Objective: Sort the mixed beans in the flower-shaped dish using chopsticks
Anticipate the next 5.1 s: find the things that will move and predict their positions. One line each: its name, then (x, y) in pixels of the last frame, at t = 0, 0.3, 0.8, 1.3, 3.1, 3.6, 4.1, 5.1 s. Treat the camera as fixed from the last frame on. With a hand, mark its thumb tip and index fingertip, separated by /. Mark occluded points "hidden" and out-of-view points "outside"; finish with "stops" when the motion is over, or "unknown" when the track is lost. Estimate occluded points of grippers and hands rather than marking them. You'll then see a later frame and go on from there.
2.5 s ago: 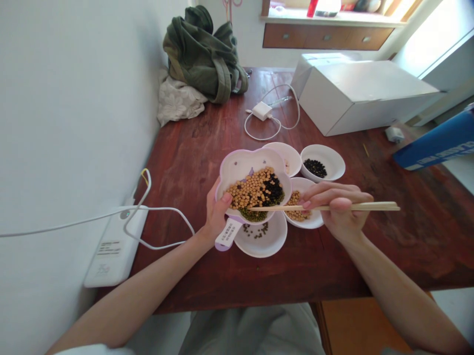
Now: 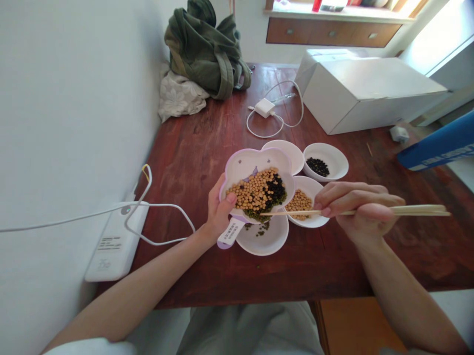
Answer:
pair of wooden chopsticks: (350, 212) (349, 210) (352, 222) (306, 290) (376, 214) (375, 224) (373, 241) (349, 249)
right hand: (372, 214)/(322, 216) (362, 206)/(323, 215) (419, 231)/(339, 229) (277, 295)/(261, 285) outside/(375, 228) (452, 241)/(361, 231) (456, 273)/(358, 244) (405, 278)/(334, 255)

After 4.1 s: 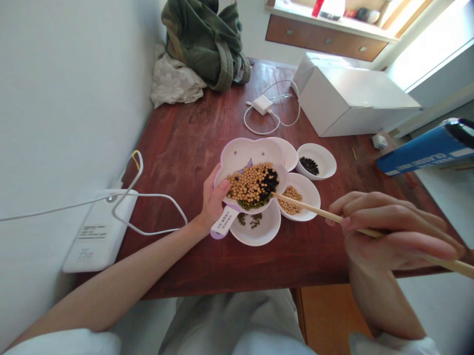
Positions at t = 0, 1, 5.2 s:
pair of wooden chopsticks: (359, 228) (338, 235) (308, 215)
right hand: (425, 249)/(345, 232) (387, 255)/(324, 242) (336, 222)/(301, 220)

